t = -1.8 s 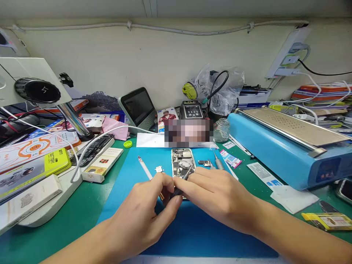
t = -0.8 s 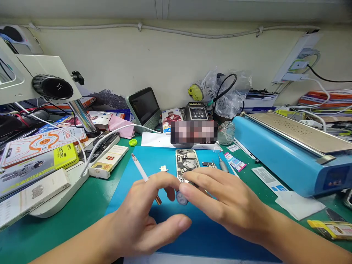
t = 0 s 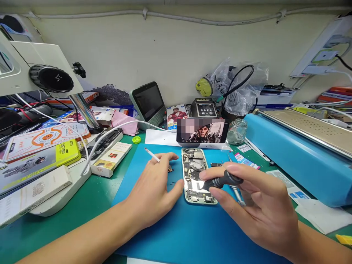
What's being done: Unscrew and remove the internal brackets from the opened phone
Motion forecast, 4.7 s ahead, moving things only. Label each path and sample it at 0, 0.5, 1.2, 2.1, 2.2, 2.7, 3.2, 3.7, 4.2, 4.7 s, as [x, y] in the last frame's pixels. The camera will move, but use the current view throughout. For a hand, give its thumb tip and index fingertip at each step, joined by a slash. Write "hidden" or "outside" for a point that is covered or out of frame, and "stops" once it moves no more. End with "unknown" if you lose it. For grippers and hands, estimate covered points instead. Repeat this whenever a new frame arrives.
dark gray precision screwdriver: [221, 181] [215, 182] [210, 177] [208, 180] [208, 180] [207, 174] [205, 174] [204, 178] [203, 180] [205, 176]
lit white cigarette: [155, 158] [161, 158] [163, 159] stops
left hand: [181, 178]/[179, 159] [184, 179]/[182, 161] [185, 183]/[185, 164] stops
right hand: [215, 188]/[222, 165] [210, 189]/[210, 169] [209, 186]/[210, 163] [209, 186]/[206, 169] [208, 187]/[207, 169] [207, 182]/[207, 159] [206, 180]/[202, 159] [203, 187]/[202, 165] [203, 186]/[199, 170] [204, 184]/[203, 165]

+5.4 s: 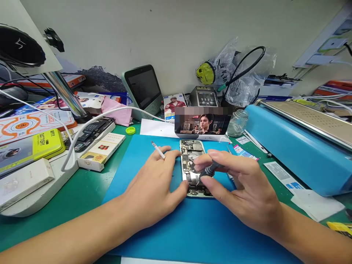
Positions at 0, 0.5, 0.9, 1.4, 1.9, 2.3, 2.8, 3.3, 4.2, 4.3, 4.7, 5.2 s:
dark gray precision screwdriver: [210, 169] [211, 172] [210, 168] [211, 167] [209, 170] [210, 169] [208, 164] [218, 158] [214, 167] [214, 167] [213, 167] [210, 170]
right hand: [205, 177]/[209, 155] [205, 179]/[207, 165] [207, 175]/[208, 157] [209, 174]/[209, 153] [204, 177]/[205, 157] [204, 177]/[210, 151] [204, 173]/[205, 144] [211, 166]/[221, 135] [208, 174]/[214, 149] [208, 173]/[214, 150] [205, 175]/[213, 150] [204, 176]/[207, 157]

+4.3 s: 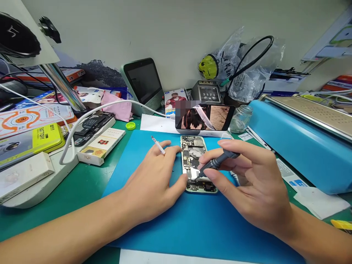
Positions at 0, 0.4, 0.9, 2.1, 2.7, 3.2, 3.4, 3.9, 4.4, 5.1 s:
dark gray precision screwdriver: [216, 162] [215, 162] [212, 165] [210, 171] [211, 171] [211, 171] [211, 171] [219, 174] [222, 179] [227, 168]
lit white cigarette: [161, 148] [160, 147] [161, 147] [160, 147] [165, 148] [168, 150] [170, 150] [171, 151] [171, 151] [165, 147]
left hand: [185, 171]/[184, 153] [185, 172]/[183, 154] [184, 171]/[183, 154] [181, 173]/[183, 152] [188, 179]/[197, 169] [187, 175]/[197, 172] [188, 176]/[199, 172] [188, 177]/[200, 168] [189, 177]/[201, 167] [186, 171]/[198, 158]
right hand: [209, 169]/[217, 143] [206, 170]/[215, 144] [205, 172]/[209, 151] [202, 177]/[198, 165] [201, 178]/[196, 169] [204, 180]/[209, 157] [204, 180]/[209, 157] [210, 177]/[218, 154] [212, 179]/[207, 173] [213, 171]/[221, 153]

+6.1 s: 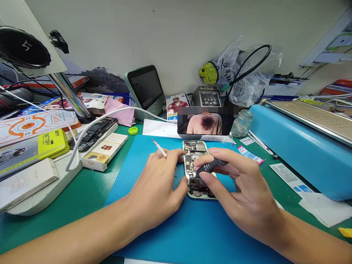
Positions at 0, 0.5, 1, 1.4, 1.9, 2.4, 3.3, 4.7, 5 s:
dark gray precision screwdriver: [209, 166] [210, 180] [211, 165] [213, 164] [227, 150] [207, 164] [199, 176] [197, 165] [198, 167]
right hand: [204, 176]/[209, 150] [207, 187]/[202, 170] [206, 174]/[209, 147] [207, 173]/[210, 147] [219, 154]/[229, 125] [200, 172]/[203, 146] [193, 182]/[189, 164] [196, 171]/[191, 149] [197, 172]/[191, 151]

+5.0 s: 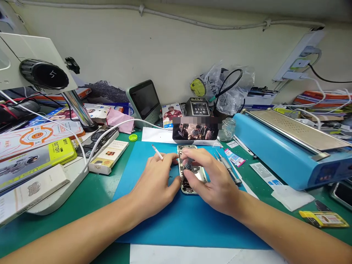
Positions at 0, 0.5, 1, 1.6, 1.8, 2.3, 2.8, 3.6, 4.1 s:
dark gray precision screwdriver: [188, 165] [188, 165] [189, 165] [192, 162] [191, 163] [195, 160] [197, 164] [218, 155] [221, 156]
lit white cigarette: [159, 155] [160, 154] [159, 154] [160, 154] [159, 153] [158, 152] [164, 155] [166, 157] [172, 160]
left hand: [179, 174]/[183, 165] [178, 174]/[183, 164] [178, 174]/[183, 162] [178, 175]/[182, 164] [177, 174]/[182, 163] [180, 176]/[184, 160] [184, 180]/[192, 168] [185, 179]/[193, 166] [188, 183]/[200, 174]
right hand: [188, 170]/[181, 153] [185, 172]/[181, 154] [187, 171]/[182, 149] [189, 169]/[187, 146] [188, 169]/[187, 146] [192, 164]/[192, 140] [192, 172]/[197, 146] [208, 162]/[228, 138] [209, 161]/[236, 140]

